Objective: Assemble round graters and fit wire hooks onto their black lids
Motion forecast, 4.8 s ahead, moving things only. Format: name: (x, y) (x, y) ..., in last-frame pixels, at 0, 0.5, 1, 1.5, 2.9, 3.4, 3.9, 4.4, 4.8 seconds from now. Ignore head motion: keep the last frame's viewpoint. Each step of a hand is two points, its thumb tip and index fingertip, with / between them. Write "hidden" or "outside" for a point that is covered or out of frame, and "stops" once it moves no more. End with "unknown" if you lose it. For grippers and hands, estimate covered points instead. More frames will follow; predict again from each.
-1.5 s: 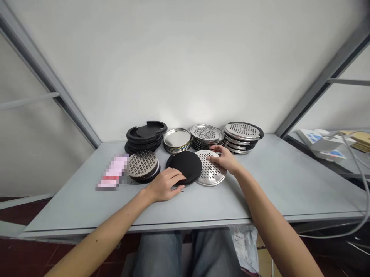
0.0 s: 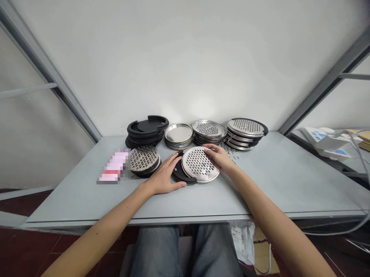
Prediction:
round black plastic lid: (183, 173) (185, 176) (184, 177) (188, 172) (186, 172) (186, 173) (185, 167) (185, 165) (185, 162)
round perforated steel grater: (201, 164) (195, 168) (193, 169) (191, 164) (188, 163) (189, 163) (191, 158) (191, 158) (191, 155)
left hand: (184, 185)/(182, 157) (184, 187)/(184, 159) (184, 188)/(185, 159) (182, 180)/(188, 161) (187, 181)/(181, 154) (188, 183)/(182, 154) (187, 175)/(184, 154) (186, 170)/(186, 153) (184, 167)/(185, 153)
right hand: (203, 150)/(202, 147) (197, 156)/(195, 152) (197, 150)/(193, 149) (202, 167)/(196, 151) (199, 177)/(195, 151) (199, 178)/(197, 152) (202, 168)/(200, 146) (204, 157)/(202, 147) (203, 156)/(203, 145)

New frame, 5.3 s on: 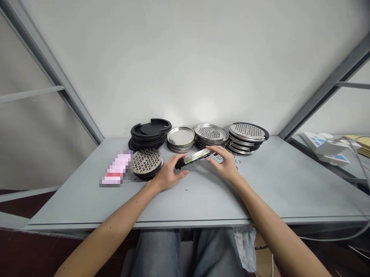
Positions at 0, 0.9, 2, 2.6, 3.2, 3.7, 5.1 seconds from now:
round black plastic lid: (186, 163) (187, 170) (187, 176) (187, 175) (188, 173) (195, 164) (194, 169)
round perforated steel grater: (194, 157) (191, 163) (190, 167) (192, 166) (193, 164) (196, 157) hidden
left hand: (188, 169)/(188, 156) (189, 176)/(194, 164) unknown
right hand: (207, 158)/(205, 148) (203, 173)/(198, 159) (202, 180)/(198, 154) (216, 154)/(215, 150) (213, 160)/(209, 156) (208, 160)/(208, 153) (201, 164)/(203, 162)

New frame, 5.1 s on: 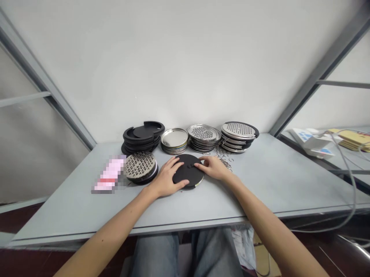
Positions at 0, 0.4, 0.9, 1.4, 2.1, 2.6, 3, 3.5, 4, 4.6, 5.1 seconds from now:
small metal clip: hidden hidden hidden (202, 156) (184, 166) (185, 164) (187, 163) (187, 164) (188, 166) (188, 167) (183, 163)
left hand: (186, 181)/(184, 163) (186, 181)/(185, 165) (184, 177)/(183, 166) (183, 173)/(183, 163) (182, 169)/(185, 167) (183, 168)/(185, 163) (185, 165)/(187, 162) (188, 167)/(185, 168) (189, 169)/(187, 175) (189, 171)/(187, 177) (180, 166)/(184, 164)
right hand: (195, 164)/(197, 163) (214, 155)/(210, 152) (206, 160)/(203, 160) (204, 155)/(203, 155) (187, 168)/(185, 166) (189, 162)/(188, 164) (190, 161)/(191, 164) (188, 162)/(191, 165) (190, 164)/(198, 173) (189, 163)/(198, 173) (216, 148)/(215, 151)

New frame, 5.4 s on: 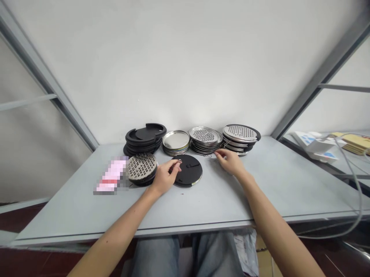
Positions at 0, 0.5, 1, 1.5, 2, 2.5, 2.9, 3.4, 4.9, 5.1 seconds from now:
bent wire hook: hidden hidden hidden hidden hidden (221, 156) (221, 155) (186, 157) (183, 161) (183, 162)
right hand: (216, 153)/(214, 154) (224, 151)/(222, 154) (223, 162)/(221, 161) (230, 153)/(228, 153) (229, 156)/(227, 156) (222, 157)/(221, 156) (223, 155)/(222, 155) (188, 156)/(186, 156) (184, 160)/(180, 162) (183, 163)/(180, 161)

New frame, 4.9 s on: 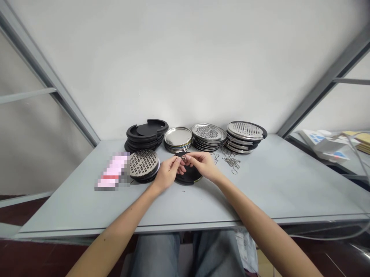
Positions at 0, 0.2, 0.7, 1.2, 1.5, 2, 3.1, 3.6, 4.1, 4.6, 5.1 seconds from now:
small metal clip: (182, 158) (182, 159) (182, 158) (183, 160) (183, 159) (187, 162) (183, 165) (181, 166) (183, 165) (183, 162) (183, 160)
left hand: (183, 158)/(184, 165) (183, 158)/(184, 166) (183, 163)/(183, 156) (182, 162)/(183, 160) (182, 162)/(183, 161) (182, 159)/(188, 173) (183, 167)/(178, 171) (184, 168)/(179, 172) (183, 168)/(180, 172) (182, 162)/(184, 170) (183, 163)/(178, 150)

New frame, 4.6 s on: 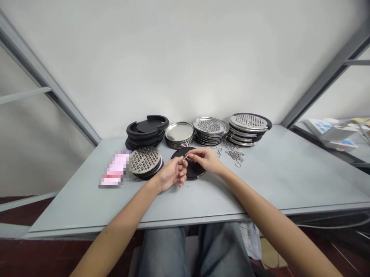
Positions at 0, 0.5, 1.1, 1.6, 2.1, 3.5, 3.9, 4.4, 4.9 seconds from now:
left hand: (184, 157)/(186, 165) (185, 158)/(180, 146) (185, 159)/(183, 154) (184, 158)/(185, 158) (188, 160)/(191, 169) (187, 160)/(185, 166) (186, 163)/(182, 166) (186, 161)/(183, 167) (187, 159)/(184, 151)

